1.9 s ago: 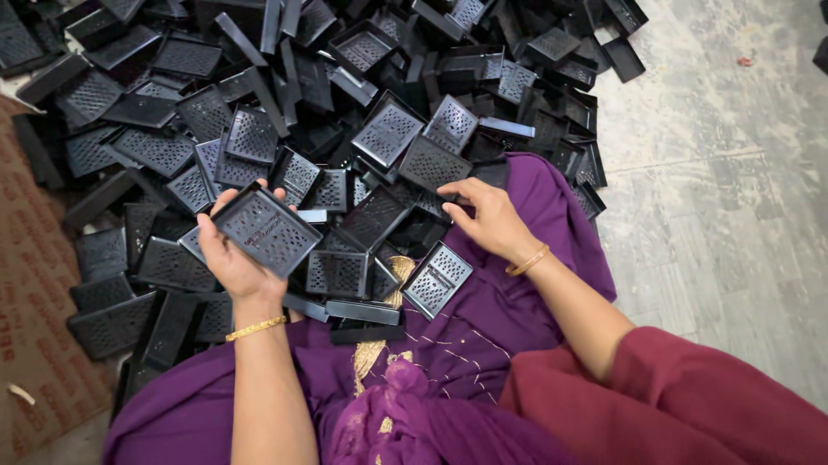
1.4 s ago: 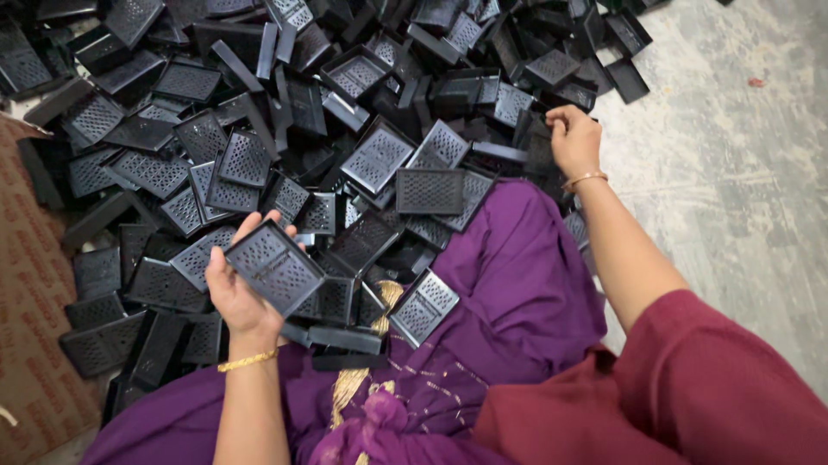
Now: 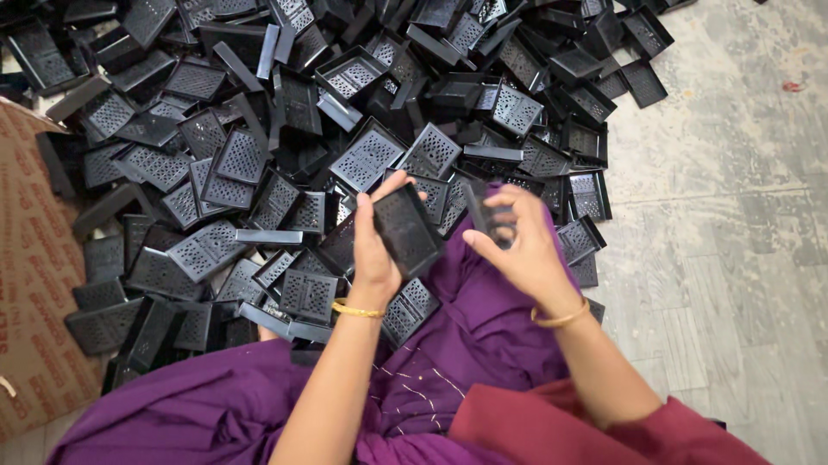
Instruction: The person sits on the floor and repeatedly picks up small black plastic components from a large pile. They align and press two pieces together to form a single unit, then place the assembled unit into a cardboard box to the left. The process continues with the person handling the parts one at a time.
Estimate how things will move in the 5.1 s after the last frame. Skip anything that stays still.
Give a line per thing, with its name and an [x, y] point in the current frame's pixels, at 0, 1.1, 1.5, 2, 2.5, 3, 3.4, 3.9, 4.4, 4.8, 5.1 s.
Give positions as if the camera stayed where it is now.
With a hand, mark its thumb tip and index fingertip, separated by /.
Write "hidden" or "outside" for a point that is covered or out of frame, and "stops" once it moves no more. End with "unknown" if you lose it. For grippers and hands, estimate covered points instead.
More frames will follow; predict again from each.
black perforated plastic tray: [408, 230] [427, 249] [433, 238] [263, 207] hidden hidden hidden hidden hidden hidden hidden
black perforated plastic lid: [484, 213] [434, 252] [441, 243] [273, 207] hidden hidden hidden hidden hidden hidden hidden
black perforated plastic tray: [585, 139] [585, 139] [585, 139] [585, 139] [575, 119] [702, 315] hidden hidden hidden hidden hidden
left hand: [359, 194]/[402, 174] [409, 203]/[435, 216] [398, 195]/[408, 195] [221, 177]/[191, 174] [66, 225]/[38, 208] [389, 203]/[387, 169] [401, 218]/[391, 186] [406, 227]/[396, 196] [404, 225]/[394, 194] [391, 238]/[370, 206] [390, 245]/[372, 213]
right hand: [473, 236]/[494, 206] [430, 274]/[436, 222] [440, 269]/[452, 233] [505, 170]/[506, 139] [541, 136]/[545, 112] [695, 311]/[709, 302] [520, 116]/[540, 75] [482, 94]/[494, 57] [495, 102]/[508, 76] [464, 142]/[446, 120] [503, 6]/[514, 10]

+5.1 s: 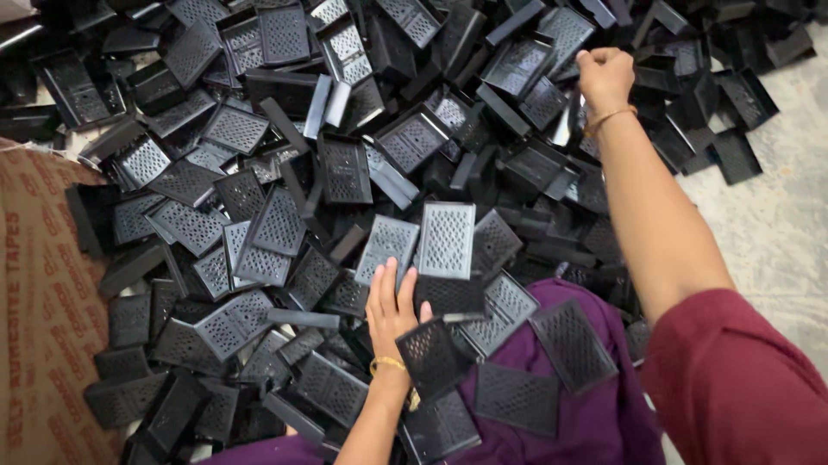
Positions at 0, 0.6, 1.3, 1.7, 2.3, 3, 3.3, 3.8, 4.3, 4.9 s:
black perforated plastic tray: hidden hidden hidden hidden [509, 108] [748, 322] hidden hidden hidden hidden
black perforated plastic lid: [573, 346] [573, 346] [573, 346] [573, 346] [573, 346] [573, 346] [573, 346] [548, 339] [462, 401] [330, 388]
black perforated plastic tray: hidden hidden hidden hidden hidden hidden hidden [382, 239] [388, 235] [322, 306]
left hand: [425, 304]/[409, 270] [434, 320]/[421, 283] [369, 320]/[315, 302] [365, 312]/[339, 287] [370, 305]/[348, 281] [365, 278]/[344, 253] [374, 279]/[345, 247] [349, 269]/[330, 243] [372, 239]/[357, 211] [333, 324]/[322, 269]
right hand: [573, 45]/[584, 49] [554, 40]/[568, 39] [485, 285]/[443, 236] [589, 39]/[607, 4] [536, 125]/[531, 100] [773, 332]/[769, 321] [697, 347]/[708, 322] [528, 318]/[529, 264] [449, 345]/[451, 285] [347, 346]/[332, 287]

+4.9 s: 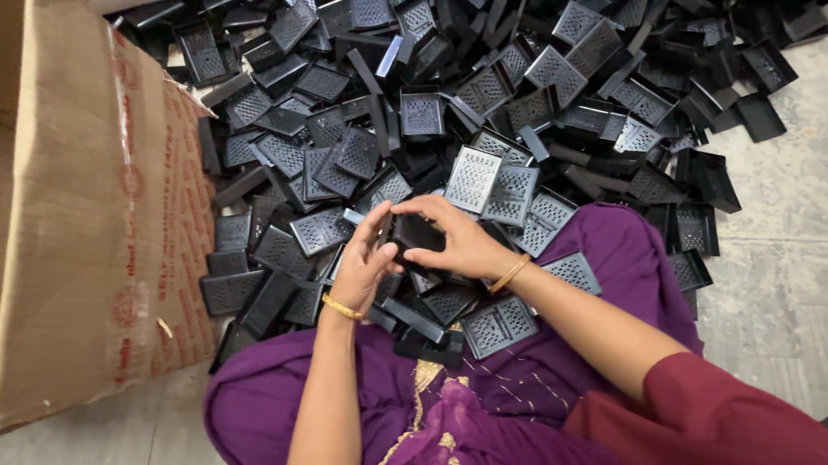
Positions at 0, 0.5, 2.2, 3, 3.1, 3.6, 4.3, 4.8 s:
black perforated plastic tray: hidden hidden [373, 220] [357, 191] [368, 190] [438, 214] [417, 219] [421, 230]
black perforated plastic lid: hidden hidden [465, 246] [473, 246] [479, 235] [480, 184] [440, 216] [443, 227]
left hand: [395, 248]/[385, 206] [417, 263]/[396, 201] outside [337, 224]/[322, 203] [349, 217]/[334, 202] [426, 244]/[411, 217] [428, 255]/[409, 189] [431, 263]/[414, 195]
right hand: [411, 258]/[400, 208] [426, 262]/[398, 198] [457, 240]/[452, 215] [472, 263]/[467, 231] [475, 251]/[473, 228] [480, 175]/[477, 139] [439, 251]/[419, 190] [441, 258]/[418, 200]

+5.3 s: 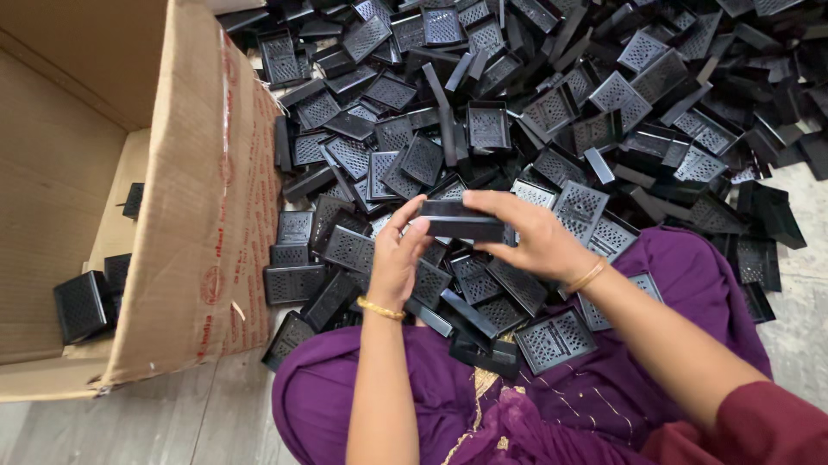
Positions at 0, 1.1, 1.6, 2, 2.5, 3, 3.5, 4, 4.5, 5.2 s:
black perforated plastic case: hidden hidden hidden hidden [433, 267] [425, 244] [84, 171] hidden hidden hidden
black perforated plastic tray: hidden [358, 246] [358, 246] [358, 246] [358, 246] [358, 246] [358, 246] [358, 246] [376, 238] [431, 223]
black perforated plastic lid: hidden [497, 217] [502, 222] [495, 223] [491, 237] [497, 224] [503, 222] [509, 218] [513, 221] [457, 221]
left hand: [426, 222]/[425, 198] [328, 205]/[326, 196] [445, 257]/[412, 240] [435, 248]/[425, 207] [419, 254]/[415, 224] [424, 253]/[412, 232] [111, 239]/[77, 204] [272, 173]/[276, 178] [369, 228]/[339, 235] [433, 232]/[437, 199]
right hand: [479, 250]/[470, 200] [489, 264]/[500, 225] [493, 279]/[492, 246] [486, 239]/[487, 186] [477, 243]/[482, 200] [477, 240]/[483, 193] [497, 236]/[504, 198] [500, 241]/[498, 203] [504, 252]/[500, 208] [455, 238]/[439, 198]

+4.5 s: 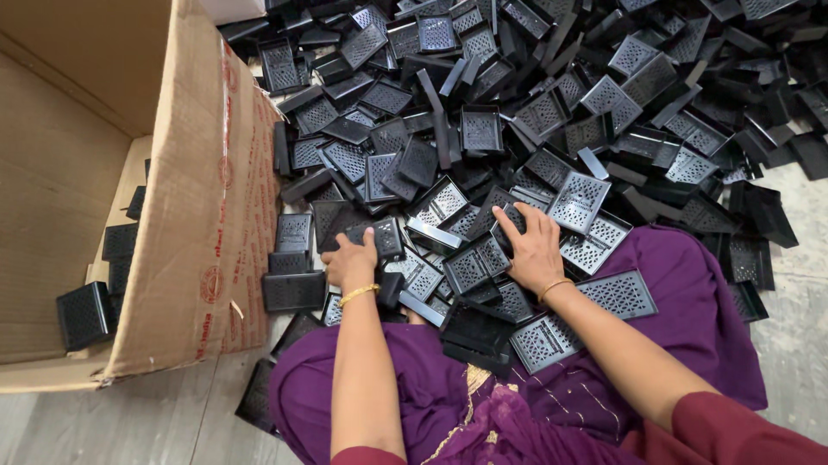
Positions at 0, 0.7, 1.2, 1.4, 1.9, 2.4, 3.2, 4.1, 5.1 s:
black perforated plastic tray: [375, 240] [427, 224] [439, 222] [443, 231] [442, 234] [431, 231] [35, 201] hidden hidden
black perforated plastic lid: [510, 222] [453, 222] [469, 226] [472, 230] [454, 230] [433, 216] [39, 194] hidden hidden
black perforated plastic tray: hidden hidden hidden hidden hidden hidden hidden [368, 207] [433, 228]
black perforated plastic lid: hidden hidden hidden hidden hidden hidden hidden [476, 178] [456, 227]
left hand: [369, 231]/[339, 237] [430, 233]/[433, 201] [442, 247]/[434, 197] [446, 254]/[440, 201] [432, 232]/[424, 198] [394, 218]/[405, 199] [45, 194]/outside [380, 234]/[363, 214] [451, 256]/[433, 201]
right hand: [501, 253]/[496, 209] [450, 239]/[436, 200] [461, 255]/[451, 197] [463, 263]/[447, 201] [451, 263]/[452, 184] [468, 241]/[439, 213] [452, 219]/[440, 184] [500, 171]/[492, 167] [454, 255]/[442, 200]

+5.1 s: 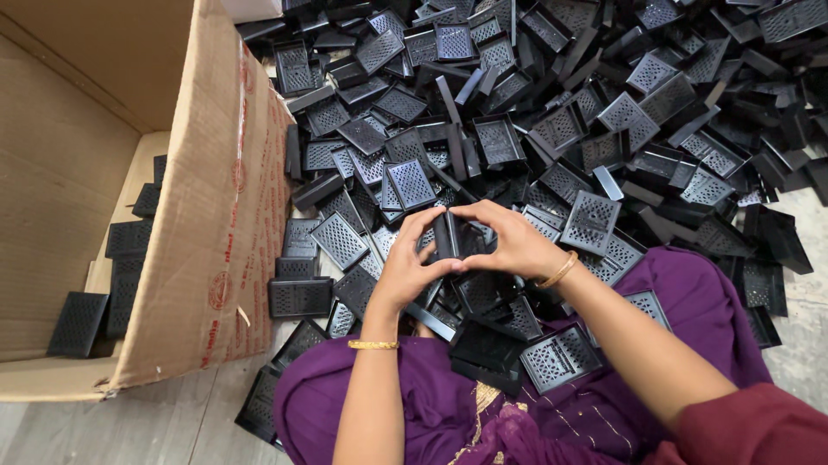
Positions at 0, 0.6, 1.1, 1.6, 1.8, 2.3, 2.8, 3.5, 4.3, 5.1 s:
black perforated plastic tray: [442, 238] [450, 240] [445, 235] [107, 210] [115, 234] hidden hidden hidden hidden hidden
black perforated plastic lid: [466, 238] [453, 227] [446, 226] [107, 198] [117, 225] hidden hidden hidden hidden hidden
black perforated plastic tray: hidden hidden hidden [436, 260] [436, 260] [434, 269] [430, 249] [428, 231] [443, 231] [62, 188]
black perforated plastic lid: [410, 185] [410, 185] [410, 185] [410, 185] [410, 185] [408, 186] [450, 233] [462, 229] [448, 220] [63, 167]
left hand: [460, 268]/[443, 210] [414, 222]/[421, 211] [404, 216]/[423, 212] [148, 193]/[10, 169] [252, 208]/[231, 187] [418, 276]/[415, 262] [421, 254]/[418, 216] [441, 260]/[418, 195] [419, 234]/[417, 203] [103, 201]/[34, 191]
right hand: [462, 267]/[453, 210] [456, 258]/[448, 215] [468, 246]/[451, 216] [486, 216]/[484, 176] [444, 213]/[433, 178] [422, 190]/[400, 166] [461, 252]/[451, 223] [461, 261]/[449, 200] [455, 265]/[447, 198] [454, 265]/[443, 233]

